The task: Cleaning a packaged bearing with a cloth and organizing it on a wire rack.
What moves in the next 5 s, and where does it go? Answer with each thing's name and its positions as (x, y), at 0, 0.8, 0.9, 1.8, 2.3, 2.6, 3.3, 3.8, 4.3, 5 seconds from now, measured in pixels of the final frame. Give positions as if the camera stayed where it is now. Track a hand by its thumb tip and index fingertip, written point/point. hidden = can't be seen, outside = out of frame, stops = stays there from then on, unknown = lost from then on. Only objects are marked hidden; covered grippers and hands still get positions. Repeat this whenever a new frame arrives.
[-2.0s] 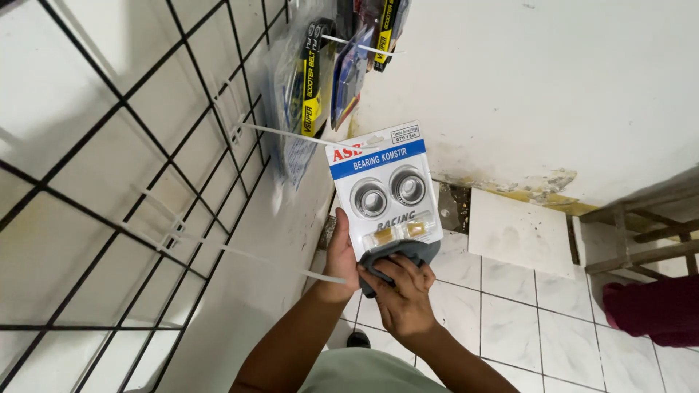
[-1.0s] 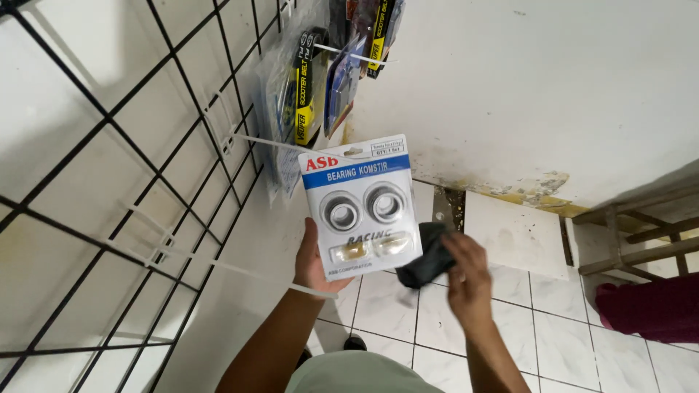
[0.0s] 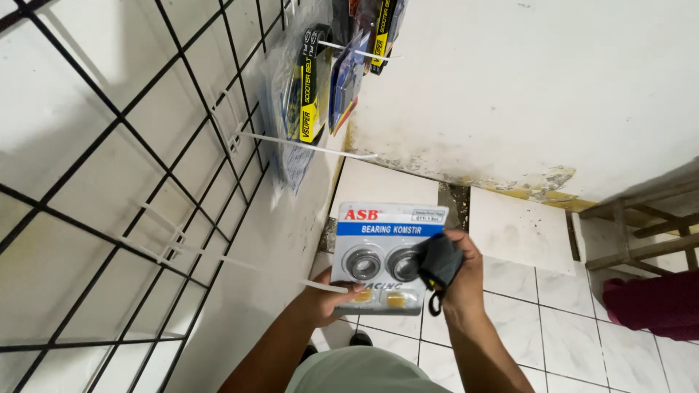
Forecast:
ASB bearing blister pack: (384, 260) (362, 236) (361, 232) (385, 270) (358, 231) (364, 231) (388, 262) (394, 268) (407, 199) (394, 233)
gray and yellow cloth: (439, 263) (406, 292) (402, 297) (445, 232) (404, 286) (407, 297) (451, 246) (457, 236) (441, 242) (455, 230)
left hand: (354, 295)/(360, 284) (350, 286)/(349, 271) (349, 286)/(349, 267) (361, 309)/(366, 298) (347, 279)/(347, 266) (354, 280)/(354, 266) (359, 291)/(365, 287) (364, 300)/(369, 291) (330, 241)/(348, 208) (361, 257)/(344, 210)
right hand: (446, 240)/(438, 237) (413, 268)/(419, 264) (418, 272)/(421, 269) (450, 217)/(454, 220) (416, 262)/(422, 259) (424, 276)/(428, 273) (455, 224)/(459, 228) (465, 229)/(465, 220) (464, 224)/(474, 202) (457, 235)/(461, 223)

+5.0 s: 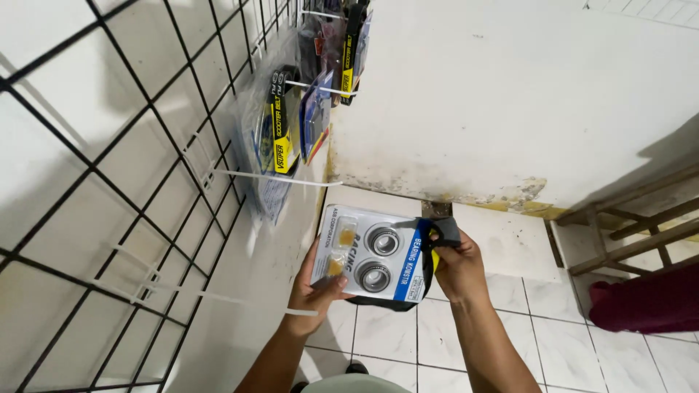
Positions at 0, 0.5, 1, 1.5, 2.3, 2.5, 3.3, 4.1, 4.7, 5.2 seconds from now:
ASB bearing blister pack: (372, 254) (361, 240) (370, 247) (370, 245) (358, 241) (370, 258) (361, 249) (360, 233) (380, 251) (379, 250)
gray and yellow cloth: (431, 246) (383, 303) (424, 250) (391, 303) (380, 315) (409, 294) (403, 291) (432, 271) (415, 236) (413, 243)
left hand: (343, 282)/(323, 237) (333, 277)/(304, 235) (338, 277)/(311, 237) (338, 276)/(305, 238) (329, 276)/(294, 240) (336, 287)/(307, 247) (332, 286)/(305, 243) (335, 276)/(303, 235) (347, 291)/(316, 244) (345, 289)/(318, 240)
right hand: (435, 250)/(437, 238) (409, 277)/(408, 260) (425, 239)/(425, 232) (412, 256)/(416, 247) (400, 274)/(403, 267) (417, 254)/(422, 246) (414, 249)/(410, 248) (438, 315)/(435, 272) (390, 292)/(412, 230) (391, 292)/(414, 238)

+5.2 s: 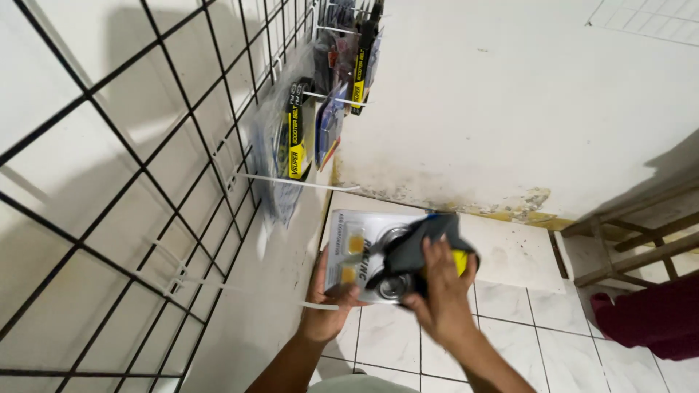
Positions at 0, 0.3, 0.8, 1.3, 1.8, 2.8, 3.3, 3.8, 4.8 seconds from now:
ASB bearing blister pack: (390, 257) (377, 239) (392, 255) (388, 262) (387, 267) (366, 278) (349, 276) (352, 261) (386, 236)
gray and yellow cloth: (424, 250) (406, 262) (434, 241) (425, 249) (427, 327) (404, 284) (388, 262) (391, 334) (391, 317)
left hand: (355, 293)/(330, 244) (349, 280)/(321, 233) (359, 291)/(333, 244) (357, 295)/(337, 246) (331, 269)/(330, 237) (350, 294)/(312, 246) (336, 296)/(291, 248) (339, 278)/(293, 233) (366, 247)/(325, 192)
right hand: (402, 296)/(425, 245) (384, 314)/(404, 263) (401, 282)/(430, 233) (423, 276)/(431, 240) (438, 251)/(431, 256) (419, 276)/(416, 264) (400, 265)/(399, 257) (419, 310)/(414, 302) (421, 284)/(427, 277)

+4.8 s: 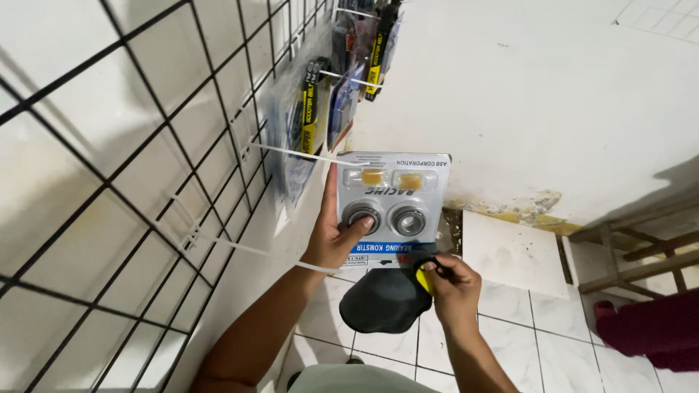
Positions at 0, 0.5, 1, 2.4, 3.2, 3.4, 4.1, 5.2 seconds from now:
ASB bearing blister pack: (391, 211) (401, 213) (404, 204) (392, 213) (402, 221) (378, 204) (375, 194) (391, 203)
gray and yellow cloth: (391, 295) (456, 210) (409, 272) (428, 260) (462, 211) (413, 263) (425, 289) (391, 254)
left hand: (370, 221)/(333, 165) (386, 222)/(358, 166) (388, 215)/(360, 155) (377, 223)/(339, 171) (389, 231)/(359, 177) (368, 214)/(327, 168) (362, 206)/(328, 158) (378, 224)/(340, 178)
right hand: (422, 264)/(429, 257) (464, 201)/(469, 195) (441, 238)/(450, 230) (436, 230)/(445, 236) (454, 198)/(470, 193) (422, 227)/(437, 224) (449, 296)/(454, 272) (382, 287)/(401, 245)

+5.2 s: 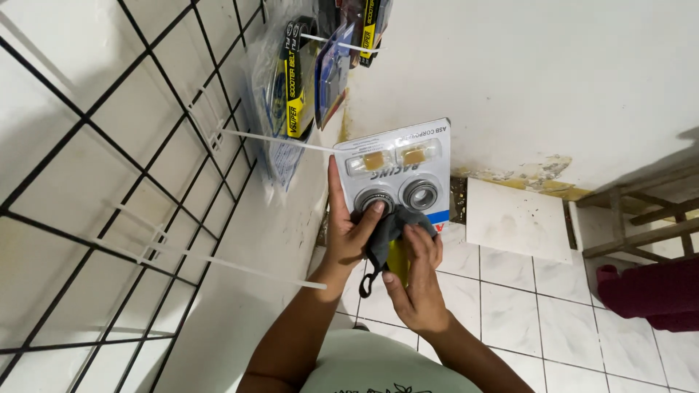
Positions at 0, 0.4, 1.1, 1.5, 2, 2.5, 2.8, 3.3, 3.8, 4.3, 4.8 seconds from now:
ASB bearing blister pack: (395, 186) (398, 186) (392, 192) (395, 198) (381, 196) (382, 192) (379, 192) (381, 197) (383, 200) (383, 200) (389, 203)
gray and yellow cloth: (394, 239) (397, 241) (390, 245) (387, 245) (387, 258) (397, 261) (401, 270) (399, 259) (401, 258) (389, 260) (397, 258)
left hand: (381, 209)/(338, 157) (383, 211)/(337, 160) (377, 220)/(327, 175) (378, 233)/(330, 186) (375, 221)/(314, 178) (376, 219)/(312, 178) (371, 217)/(309, 176) (378, 222)/(315, 180) (379, 225)/(322, 186) (372, 226)/(324, 185) (383, 228)/(331, 188)
right hand: (385, 274)/(405, 230) (378, 278)/(404, 236) (378, 280)/(393, 234) (369, 278)/(390, 232) (405, 252)/(388, 232) (401, 244)/(408, 241) (423, 253)/(422, 248) (396, 244)/(410, 232) (396, 237)/(398, 231) (397, 238)/(394, 222) (400, 214)/(405, 219)

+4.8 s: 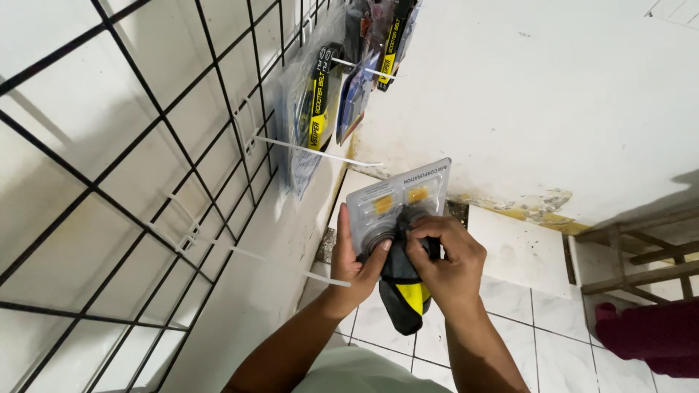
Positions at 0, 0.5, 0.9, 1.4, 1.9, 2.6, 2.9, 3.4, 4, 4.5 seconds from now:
gray and yellow cloth: (405, 275) (397, 273) (402, 276) (403, 282) (406, 282) (398, 285) (405, 280) (397, 287) (404, 291) (407, 288)
left hand: (391, 246)/(345, 204) (388, 245)/(335, 204) (390, 247)/(336, 208) (397, 251)/(340, 211) (398, 257)/(343, 218) (393, 256)/(337, 220) (396, 262)/(347, 225) (391, 256)/(338, 222) (399, 264)/(349, 228) (402, 265)/(353, 224)
right hand: (410, 232)/(415, 237) (404, 239)/(408, 246) (408, 240)/(410, 246) (406, 245)/(423, 254) (409, 243)/(415, 244) (406, 248)/(411, 247) (407, 243)/(419, 249) (406, 254)/(411, 265) (409, 252)/(423, 264) (414, 252)/(415, 263)

